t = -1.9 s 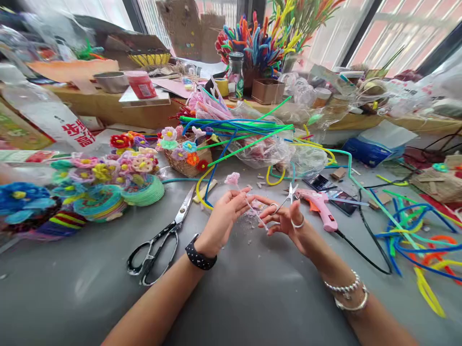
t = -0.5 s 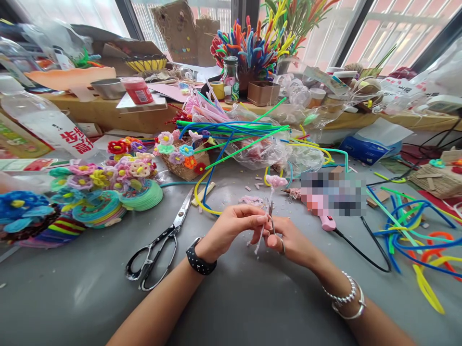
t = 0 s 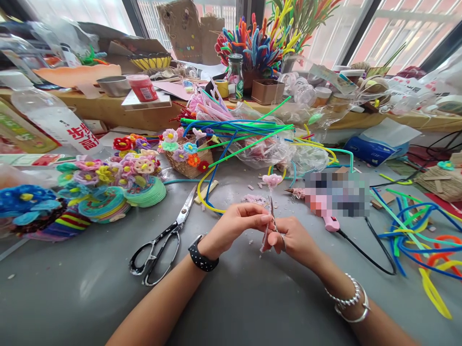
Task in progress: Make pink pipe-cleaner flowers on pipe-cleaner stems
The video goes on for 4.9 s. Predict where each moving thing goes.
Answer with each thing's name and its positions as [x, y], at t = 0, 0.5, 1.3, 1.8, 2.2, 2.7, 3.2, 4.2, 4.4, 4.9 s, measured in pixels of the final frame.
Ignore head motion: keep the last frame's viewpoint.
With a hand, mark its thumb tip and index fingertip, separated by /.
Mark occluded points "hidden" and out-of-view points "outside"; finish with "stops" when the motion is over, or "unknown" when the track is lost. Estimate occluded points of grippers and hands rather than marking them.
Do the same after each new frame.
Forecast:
pink pipe-cleaner flower: [271, 183] [273, 184] [264, 182] [261, 183] [261, 183] [261, 183] [267, 183] [270, 183] [271, 183] [275, 183]
left hand: [272, 218]/[273, 226] [272, 219]/[273, 226] [271, 218]/[266, 220] [271, 217]/[266, 220] [271, 218]/[267, 220] [270, 217]/[265, 220] [270, 218]/[266, 222] stops
right hand: [270, 236]/[262, 253] [269, 232]/[267, 255] [274, 238]/[263, 251] [262, 235]/[270, 257] [264, 236]/[273, 256] [263, 233]/[276, 253] [266, 230]/[275, 255] [265, 225]/[275, 253] [272, 228]/[273, 255] [274, 229]/[268, 256]

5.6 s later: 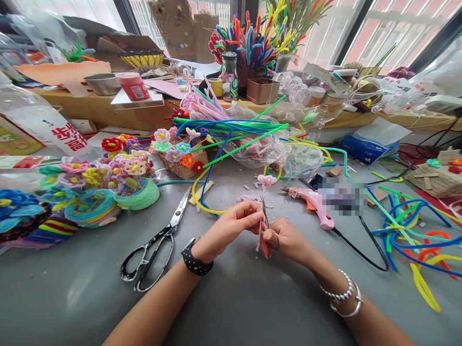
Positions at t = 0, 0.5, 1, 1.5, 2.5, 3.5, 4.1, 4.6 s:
pink pipe-cleaner flower: [266, 183] [268, 180] [261, 178] [246, 169] [229, 163] [219, 162] stops
small silver scissors: [266, 217] [266, 215] [262, 218] [271, 214] [254, 234] [252, 229] stops
left hand: [265, 215]/[262, 222] [264, 215]/[263, 222] [261, 210]/[263, 216] [251, 199]/[252, 204] [240, 192]/[241, 193] [236, 190]/[236, 190] stops
right hand: [263, 232]/[266, 260] [263, 228]/[273, 255] [258, 239]/[256, 266] [256, 228]/[260, 238] [248, 258]/[250, 265] [255, 255]/[243, 261] [257, 255]/[243, 261] [257, 251]/[245, 263]

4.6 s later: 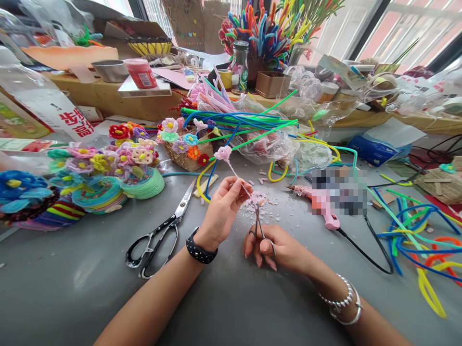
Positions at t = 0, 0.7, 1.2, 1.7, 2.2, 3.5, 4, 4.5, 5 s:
pink pipe-cleaner flower: [224, 155] [212, 155] [220, 156] [218, 156] [218, 157] [235, 161] [240, 159] [267, 176] [280, 194]
small silver scissors: [258, 222] [267, 212] [260, 218] [260, 216] [260, 216] [271, 229] [256, 237] [254, 232] [254, 232]
yellow pipe cleaner: [198, 184] [198, 184] [198, 184] [198, 184] [198, 184] [198, 180] [195, 177] [211, 172] [245, 194]
blue pipe cleaner: [215, 163] [215, 163] [215, 163] [215, 163] [215, 163] [216, 158] [219, 155] [224, 153] [223, 171]
left hand: [241, 183]/[241, 183] [231, 178]/[232, 179] [240, 182]/[240, 183] [239, 181]/[239, 183] [239, 181]/[239, 183] [227, 200]/[222, 196] [218, 190]/[220, 191] [242, 191]/[233, 197] [241, 194]/[240, 198]
right hand: [262, 245]/[248, 257] [277, 229]/[259, 250] [270, 236]/[253, 257] [267, 233]/[258, 255] [268, 235]/[260, 257] [267, 243]/[278, 248] [269, 240]/[267, 238] [265, 209]/[263, 194] [254, 195]/[256, 197]

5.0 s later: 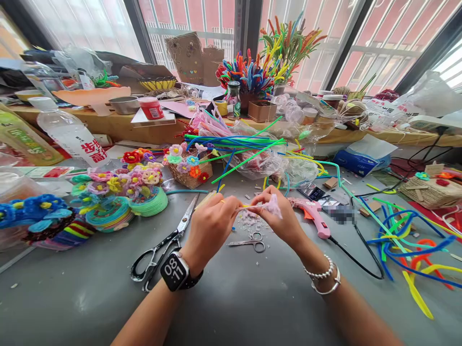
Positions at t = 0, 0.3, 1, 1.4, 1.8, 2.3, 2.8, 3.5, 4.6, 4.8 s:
pink pipe-cleaner flower: [271, 206] [258, 197] [247, 181] [225, 188] [209, 171] [213, 175] [218, 176] [235, 182] [231, 181] [233, 178]
yellow pipe cleaner: [242, 207] [200, 191] [232, 199] [247, 197] [221, 189] [221, 189] [222, 187] [223, 180] stops
blue pipe cleaner: [222, 187] [220, 185] [226, 184] [226, 184] [226, 184] [211, 206] stops
left hand: [238, 207]/[237, 211] [224, 200]/[223, 207] [229, 201]/[224, 209] [245, 207]/[233, 215] [246, 205]/[227, 213] [253, 209]/[232, 215] [256, 211]/[240, 214] [254, 212]/[237, 220] [249, 210]/[238, 216] [249, 210]/[237, 216]
right hand: [249, 207]/[251, 209] [257, 212]/[251, 206] [247, 212]/[244, 203] [265, 199]/[263, 199] [255, 214]/[255, 214] [266, 203]/[262, 205] [264, 205]/[263, 218] [261, 208]/[258, 207] [260, 216]/[252, 218] [258, 218]/[249, 219]

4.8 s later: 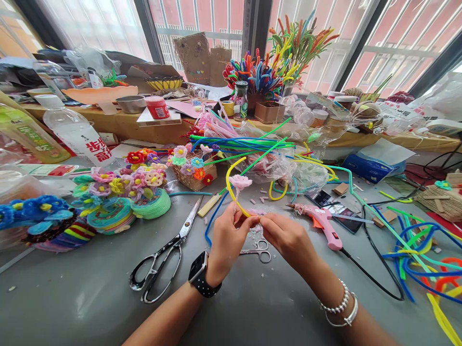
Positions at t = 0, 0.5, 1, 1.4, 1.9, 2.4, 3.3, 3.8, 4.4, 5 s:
pink pipe-cleaner flower: [240, 183] [238, 184] [237, 183] [242, 187] [245, 187] [245, 191] [249, 200] [220, 184] [233, 177] [174, 143]
yellow pipe cleaner: [228, 182] [226, 180] [239, 193] [232, 177] [233, 177] [224, 180] [223, 183] [232, 200] [217, 188] [196, 169]
large black-handled scissors: [170, 249] [170, 249] [170, 249] [170, 249] [170, 249] [170, 249] [170, 249] [170, 249] [170, 249] [181, 244]
left hand: [255, 217]/[243, 223] [257, 216]/[241, 224] [255, 214]/[237, 222] [255, 216]/[239, 225] [256, 216]/[244, 226] [257, 218]/[246, 227] [253, 217]/[238, 232] [253, 212]/[231, 224] [254, 215]/[241, 218] [214, 185]/[192, 194]
right hand: [266, 226]/[255, 226] [264, 216]/[262, 220] [262, 222]/[257, 223] [263, 222]/[258, 220] [265, 223]/[262, 220] [265, 219]/[261, 214] [265, 226]/[257, 224] [266, 215]/[257, 218] [269, 219]/[264, 220] [168, 308]/[177, 280]

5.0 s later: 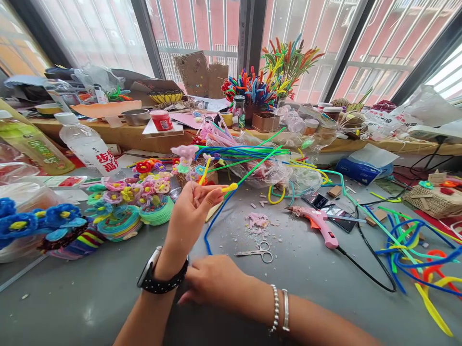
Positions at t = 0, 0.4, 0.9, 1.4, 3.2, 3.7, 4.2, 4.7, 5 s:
pink pipe-cleaner flower: [186, 154] [164, 152] [145, 149] [174, 246] [131, 201] [127, 185] [118, 204] [151, 202] [161, 202]
yellow pipe cleaner: [204, 176] [181, 177] [165, 181] [108, 227] [160, 187] [185, 186] [179, 182] [187, 183] [192, 185]
large black-handled scissors: [189, 246] [194, 244] [188, 243] [195, 243] [244, 240] [256, 244] [248, 248] stops
left hand: [220, 190]/[200, 199] [204, 195]/[186, 200] [191, 192]/[165, 206] [159, 259]/[155, 265] [194, 213]/[169, 237] [199, 201]/[177, 218] [200, 205]/[179, 225] [211, 211]/[192, 226] [214, 212]/[196, 226]
right hand: [177, 309]/[185, 283] [182, 290]/[205, 271] [197, 272]/[192, 274] [216, 263]/[215, 260] [253, 276]/[253, 261] [279, 285]/[252, 262] [278, 298]/[247, 275] [275, 293]/[247, 275] [271, 288]/[249, 274]

